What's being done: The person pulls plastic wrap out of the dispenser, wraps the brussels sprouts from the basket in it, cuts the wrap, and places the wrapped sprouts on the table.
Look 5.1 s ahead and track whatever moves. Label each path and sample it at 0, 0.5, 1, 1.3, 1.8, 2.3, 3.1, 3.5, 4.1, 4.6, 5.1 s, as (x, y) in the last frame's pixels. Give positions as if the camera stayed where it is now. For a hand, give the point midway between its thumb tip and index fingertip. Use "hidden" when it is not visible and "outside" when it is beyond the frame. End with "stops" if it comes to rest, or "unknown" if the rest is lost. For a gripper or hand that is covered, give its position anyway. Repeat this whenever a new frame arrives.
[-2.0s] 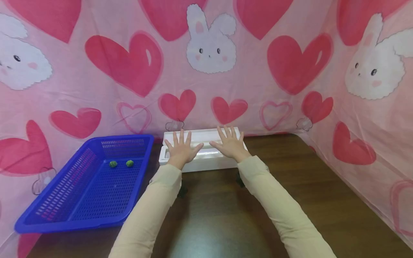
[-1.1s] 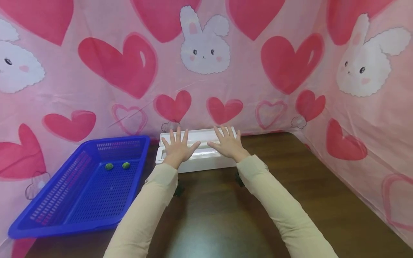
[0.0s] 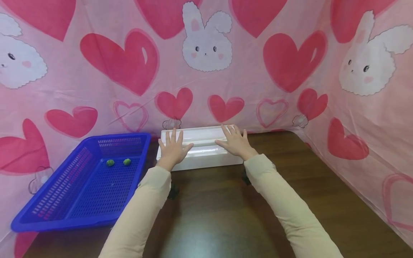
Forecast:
right hand: (218, 133) (223, 136) (227, 141) (228, 144) (232, 147) (234, 151) (237, 149) (237, 148) (238, 143) (239, 141) (242, 137)

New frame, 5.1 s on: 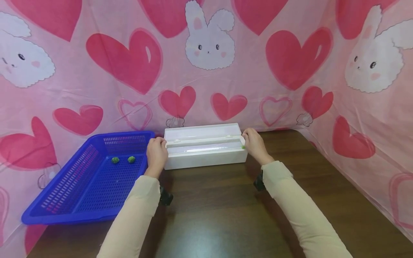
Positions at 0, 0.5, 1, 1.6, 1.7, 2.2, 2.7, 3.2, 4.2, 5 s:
clear plastic wrap sheet: (205, 148) (205, 147) (205, 145) (204, 145) (204, 145) (204, 145) (204, 146) (204, 151) (206, 173) (206, 178)
left hand: (162, 142) (160, 138) (158, 137) (155, 135) (155, 135) (152, 136) (150, 141) (152, 151) (161, 182) (161, 195)
right hand: (244, 135) (246, 131) (248, 130) (251, 128) (251, 129) (254, 130) (255, 137) (253, 152) (254, 182) (255, 188)

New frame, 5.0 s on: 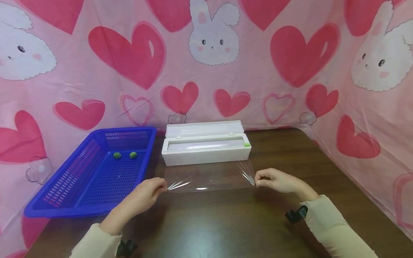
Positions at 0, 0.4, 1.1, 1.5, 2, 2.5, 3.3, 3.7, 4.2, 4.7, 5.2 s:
left hand: (164, 192) (164, 197) (171, 200) (174, 199) (173, 197) (174, 195) (171, 193) (170, 190) (170, 189) (170, 188) (181, 184)
right hand: (258, 186) (256, 190) (251, 191) (249, 189) (248, 191) (249, 192) (248, 190) (247, 186) stops

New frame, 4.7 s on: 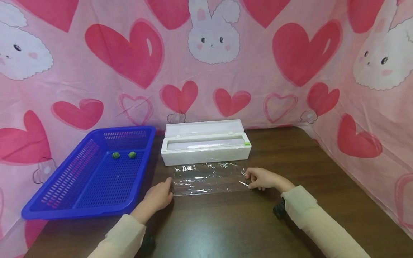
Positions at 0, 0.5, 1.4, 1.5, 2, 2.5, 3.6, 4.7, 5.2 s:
left hand: (169, 188) (181, 184) (151, 124) (144, 118) (120, 108) (115, 114) (128, 143) unknown

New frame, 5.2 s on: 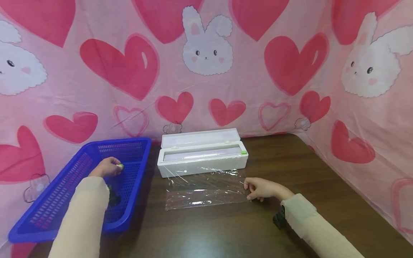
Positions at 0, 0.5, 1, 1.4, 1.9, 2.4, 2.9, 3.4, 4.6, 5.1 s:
clear plastic wrap sheet: (206, 188) (206, 189) (206, 188) (206, 188) (206, 188) (206, 188) (208, 188) (217, 187) stops
green brussels sprout: (120, 167) (125, 151) (139, 134) (155, 130) (173, 136) (194, 152) (206, 170) (210, 182) (211, 188) (211, 188)
left hand: (116, 169) (123, 153) (137, 134) (152, 130) (172, 137) (194, 153) (206, 171) (211, 185) (213, 191) (214, 191)

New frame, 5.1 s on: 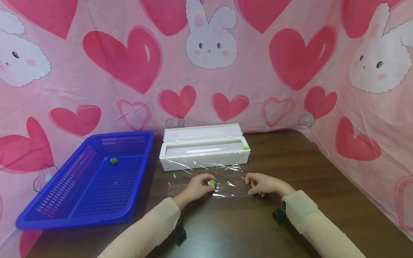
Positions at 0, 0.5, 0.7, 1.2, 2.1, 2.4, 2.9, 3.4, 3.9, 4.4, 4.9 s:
clear plastic wrap sheet: (220, 181) (220, 182) (220, 181) (211, 179) stops
left hand: (215, 186) (216, 187) (214, 187) (201, 188) (177, 202) (171, 203) (171, 197) (172, 191) (171, 187) (171, 187) (175, 188)
right hand: (249, 191) (249, 191) (249, 191) (249, 190) (250, 197) (251, 197) (250, 193) (250, 186) (250, 181) stops

